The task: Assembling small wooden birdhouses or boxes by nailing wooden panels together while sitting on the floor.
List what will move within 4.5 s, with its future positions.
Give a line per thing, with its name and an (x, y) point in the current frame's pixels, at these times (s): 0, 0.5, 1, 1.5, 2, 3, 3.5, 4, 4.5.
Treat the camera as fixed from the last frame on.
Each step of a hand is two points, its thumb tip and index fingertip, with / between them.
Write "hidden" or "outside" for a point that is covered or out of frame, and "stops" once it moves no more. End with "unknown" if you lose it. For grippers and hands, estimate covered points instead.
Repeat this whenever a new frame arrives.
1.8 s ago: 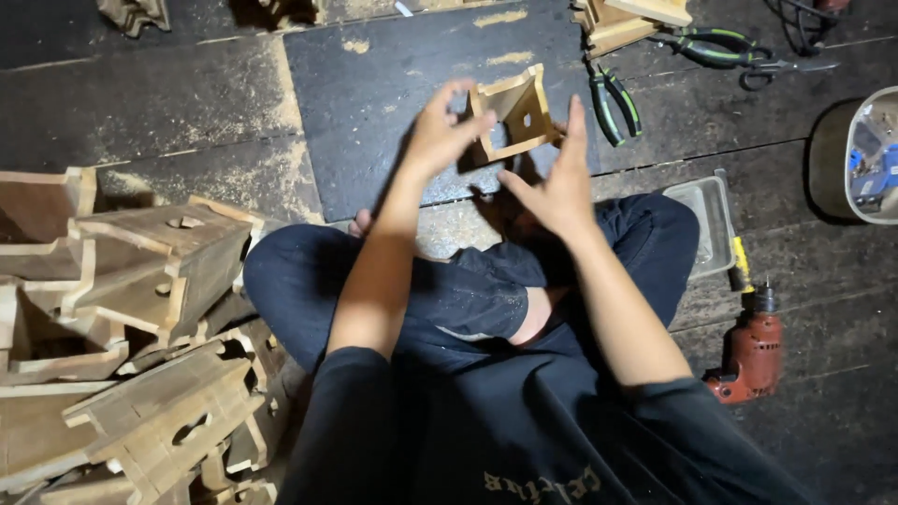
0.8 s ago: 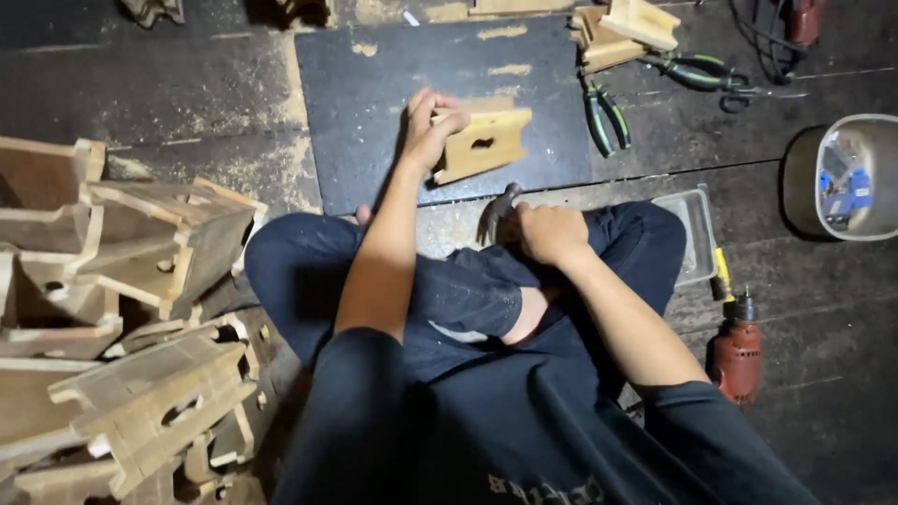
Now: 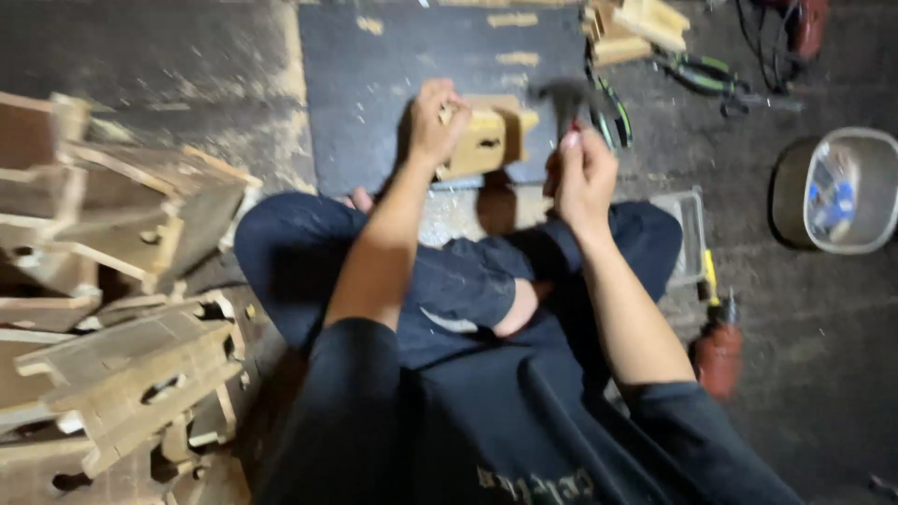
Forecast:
assembled wooden box: (484, 137) (478, 132) (480, 148) (505, 172) (594, 335) (565, 446) (519, 421) (632, 439) (692, 475)
claw hammer with red and black handle: (572, 123) (544, 131) (586, 140) (571, 220) stops
left hand: (466, 111)/(462, 111) (464, 104)/(457, 102) (456, 119)/(455, 115) (505, 184)/(481, 139) (573, 428)/(571, 339) (509, 378)/(473, 468) (458, 363)/(416, 407) (562, 408)/(562, 377) (621, 450)/(624, 373)
right hand: (574, 139)/(561, 127) (542, 135)/(529, 141) (578, 143)/(576, 125) (530, 194)/(571, 121) (538, 342)/(693, 336) unknown

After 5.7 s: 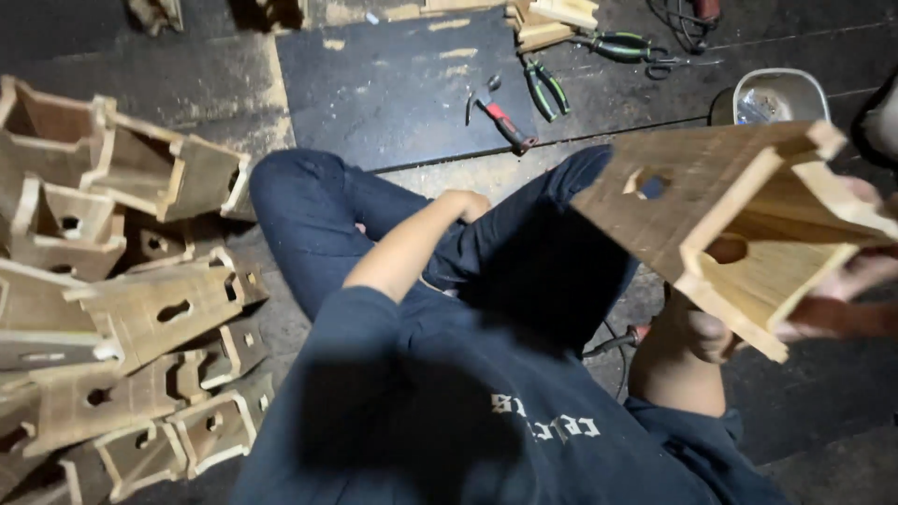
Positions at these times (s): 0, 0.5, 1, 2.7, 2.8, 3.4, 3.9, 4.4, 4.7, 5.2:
assembled wooden box: (730, 224) (767, 202) (425, 259) hidden hidden hidden hidden hidden hidden hidden
clear plastic tub of nails: hidden hidden hidden (633, 225) (633, 225) (633, 225) (633, 225) (666, 192) (657, 166) (625, 167)
left hand: (490, 233)/(481, 218) (436, 243)/(438, 234) (403, 349)/(333, 270) outside (148, 308)/(108, 314) (496, 276)/(495, 271) (500, 254)/(503, 252) (484, 275)/(488, 264) (472, 274)/(476, 264) (340, 91)/(346, 74)
right hand: (712, 319)/(887, 308) (821, 274)/(816, 297) (463, 315)/(470, 204) (491, 178)/(489, 158) (493, 187)/(492, 169) (545, 171)/(548, 148) (617, 283)/(622, 270) (639, 228)/(646, 227) (639, 211)/(646, 211) unknown

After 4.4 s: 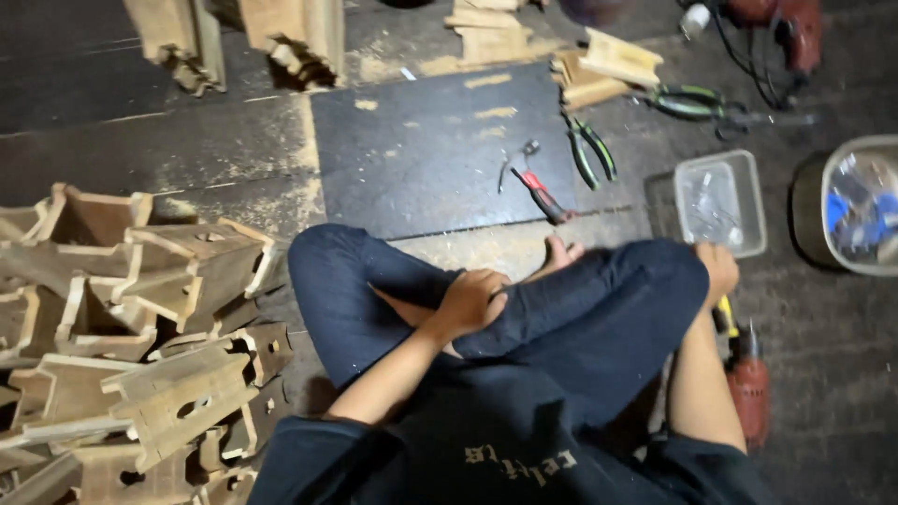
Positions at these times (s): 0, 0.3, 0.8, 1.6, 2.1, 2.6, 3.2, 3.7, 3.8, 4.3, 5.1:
clear plastic tub of nails: (718, 205) (709, 176) (676, 176) stops
wooden panel with keyhole cutout: hidden hidden hidden hidden hidden hidden (478, 59) (530, 129) (531, 134) (520, 161) (516, 163)
wooden panel with keyhole cutout: hidden hidden hidden hidden hidden hidden (465, 73) (506, 125) (508, 128) (503, 148) (502, 151)
left hand: (504, 294)/(508, 283) (489, 296)/(495, 284) (347, 116)/(353, 99) (538, 381)/(552, 372) (290, 1)/outside outside (479, 107)/(456, 68) (532, 203)/(495, 73) (532, 210)/(496, 79) (523, 238)/(493, 95) (524, 245)/(487, 94)

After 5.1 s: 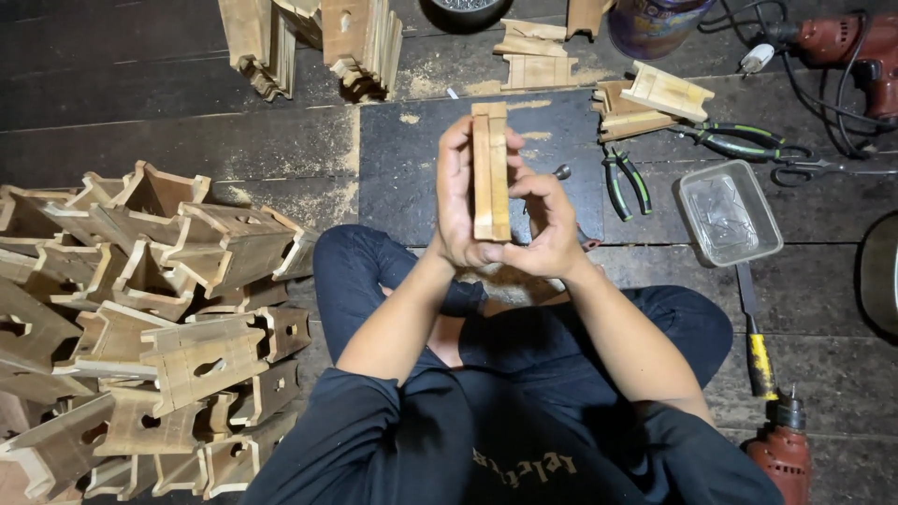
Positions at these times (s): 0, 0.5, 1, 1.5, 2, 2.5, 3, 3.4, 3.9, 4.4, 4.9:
wooden panel with keyhole cutout: (483, 173) (470, 177) (411, 122) outside outside outside outside outside (337, 8) outside (515, 85)
wooden panel with keyhole cutout: (500, 173) (491, 174) (447, 118) hidden hidden hidden hidden hidden hidden hidden (544, 116)
left hand: (510, 261)/(482, 118) (503, 259)/(478, 116) (466, 141)/(432, 83) outside/(286, 16) (351, 42)/(286, 14) (358, 44)/(291, 1) outside outside (382, 24)/outside (388, 16)/outside (561, 127)/(500, 45)
right hand: (483, 252)/(512, 194) (485, 252)/(505, 194) (487, 237)/(504, 176) (509, 202)/(516, 170) (509, 203)/(513, 166) (507, 207)/(510, 172) (487, 212)/(492, 178) (443, 317)/(445, 319) (467, 310)/(464, 299) (504, 220)/(503, 212) (520, 193)/(546, 140)

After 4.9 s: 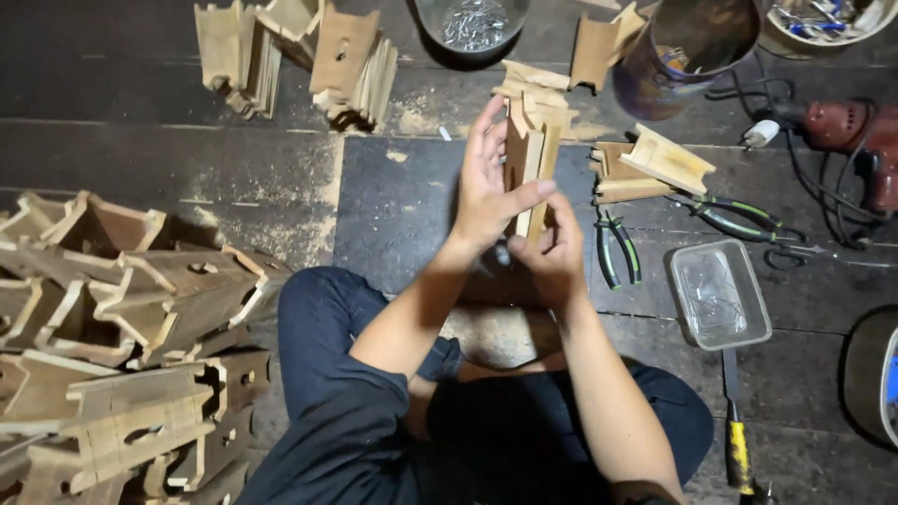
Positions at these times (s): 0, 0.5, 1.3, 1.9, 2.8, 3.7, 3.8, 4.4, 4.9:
wooden panel with keyhole cutout: (519, 161) (436, 67) (369, 63) (413, 119) (413, 119) (413, 119) (413, 119) (442, 95) (439, 143)
wooden panel with keyhole cutout: (540, 175) (443, 99) (383, 77) (416, 125) (416, 125) (416, 125) (416, 125) (447, 98) (444, 148)
plain pale wooden panel: (668, 159) (668, 159) (613, 159) (616, 184) (521, 270) (508, 235) (500, 214) (527, 155) (566, 146)
plain brown wooden panel: hidden hidden (603, 169) (604, 181) (502, 270) (496, 239) (490, 218) (521, 165) (541, 156)
left hand: (556, 189)/(501, 99) (454, 77)/(401, 21) (385, 76)/(348, 24) (538, 210)/(542, 121) (512, 352)/(505, 226) (493, 243)/(486, 191) (494, 221)/(487, 182) (479, 126)/(436, 102) (423, 179)/(430, 144)
right hand: (509, 243)/(538, 191) (512, 221)/(525, 182) (630, 182)/(605, 127) (593, 228)/(642, 150) (520, 301)/(563, 213) (519, 281)/(523, 223) (507, 271)/(510, 217) (527, 184)/(550, 151) (545, 171)/(590, 121)

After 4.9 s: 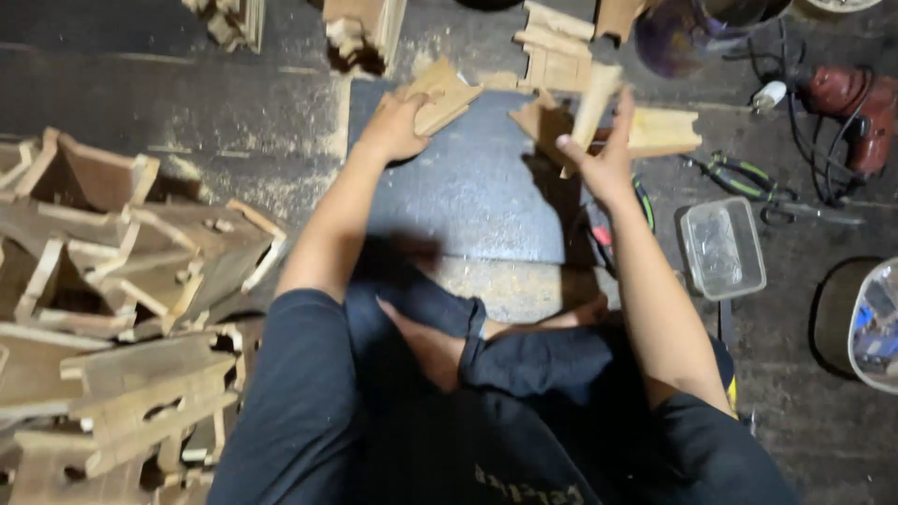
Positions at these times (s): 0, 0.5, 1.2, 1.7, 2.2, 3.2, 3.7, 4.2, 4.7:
wooden panel with keyhole cutout: (438, 95) (413, 112) (447, 151) (433, 145) (422, 142) (508, 200) (515, 181) stops
wooden panel with keyhole cutout: (445, 104) (420, 120) (435, 131) (395, 99) (367, 127) stops
plain pale wooden panel: (592, 115) (606, 181) (581, 206) (549, 224) (544, 241) (525, 240) (523, 217) stops
left hand: (417, 138)/(426, 94) (405, 156)/(391, 95) (433, 158)/(433, 128) (392, 134)/(384, 124) (436, 177)/(405, 141) (502, 229)/(507, 202) (490, 216)/(485, 192) (478, 219)/(468, 210) (478, 221)/(466, 212)
right hand: (565, 143)/(625, 88) (578, 202)/(651, 143) (547, 221)/(614, 161) (536, 219)/(576, 207) (561, 234)/(564, 213) (548, 235)/(550, 221) (558, 224)/(561, 228) (571, 226)/(563, 213) (566, 221)/(564, 218)

